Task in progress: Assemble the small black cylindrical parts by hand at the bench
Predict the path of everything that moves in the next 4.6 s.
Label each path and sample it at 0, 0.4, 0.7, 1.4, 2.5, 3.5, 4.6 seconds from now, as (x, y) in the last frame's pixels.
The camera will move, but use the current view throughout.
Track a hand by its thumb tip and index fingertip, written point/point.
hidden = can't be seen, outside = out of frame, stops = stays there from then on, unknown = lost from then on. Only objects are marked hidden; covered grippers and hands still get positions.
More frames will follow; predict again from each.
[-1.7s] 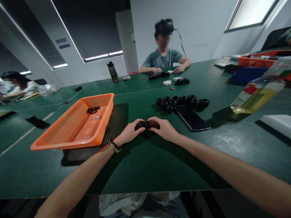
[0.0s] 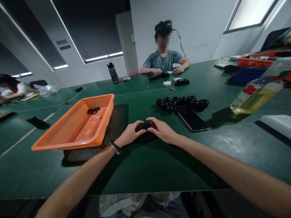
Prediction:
left hand: (145, 131)/(145, 125) (146, 128)/(148, 128) (146, 129)/(148, 124) (147, 130)/(146, 123) (147, 130)/(148, 126) (148, 128)/(148, 132) (148, 131)/(148, 125)

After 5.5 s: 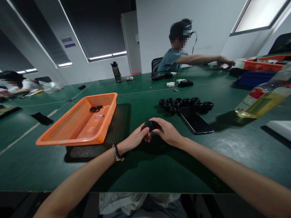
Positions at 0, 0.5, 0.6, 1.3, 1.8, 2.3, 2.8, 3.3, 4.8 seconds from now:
black cylindrical assembly: (151, 125) (152, 126) (152, 126) (151, 126) (152, 127) (151, 127) (150, 126) (151, 127) (162, 116)
left hand: (151, 127)/(150, 131) (151, 130)/(152, 128) (152, 130)/(152, 127) (150, 132)/(149, 126) (151, 128)/(150, 134) (151, 132)/(150, 128) (150, 128)/(149, 130) (150, 129)/(150, 131) (149, 137)/(152, 129)
right hand: (152, 130)/(148, 123) (153, 131)/(150, 123) (152, 130)/(149, 124) (151, 127)/(148, 125) (153, 132)/(149, 124) (151, 128)/(149, 125) (151, 129)/(148, 124) (151, 130)/(148, 124) (160, 119)/(160, 112)

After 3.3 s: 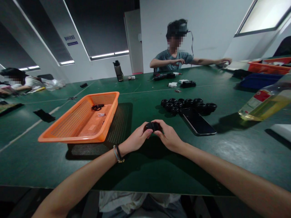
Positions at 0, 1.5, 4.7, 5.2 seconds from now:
black cylindrical assembly: (152, 127) (164, 117) (169, 109) (169, 109)
left hand: (152, 129)/(152, 131) (151, 137)/(153, 129) unknown
right hand: (153, 129)/(150, 124) (162, 119)/(162, 112) unknown

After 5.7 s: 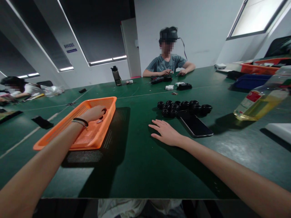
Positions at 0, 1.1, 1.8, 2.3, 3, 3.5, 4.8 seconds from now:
black round plastic part: hidden (146, 136) (146, 136) (147, 142) (133, 125) (129, 118) (145, 122)
black round plastic part: hidden hidden hidden (158, 133) (158, 129) (159, 123) (152, 121)
left hand: (104, 108)/(104, 112) (140, 127)/(142, 122) (161, 138)/(163, 128) (153, 151)/(153, 137) (136, 126)/(134, 123) (131, 119)/(132, 117) (147, 124)/(147, 120)
right hand: (151, 135)/(148, 125) (151, 135)/(148, 125) (162, 122)/(156, 119) (160, 118)/(155, 120) (151, 133)/(154, 128) (157, 119)/(156, 121) (154, 125)/(151, 120)

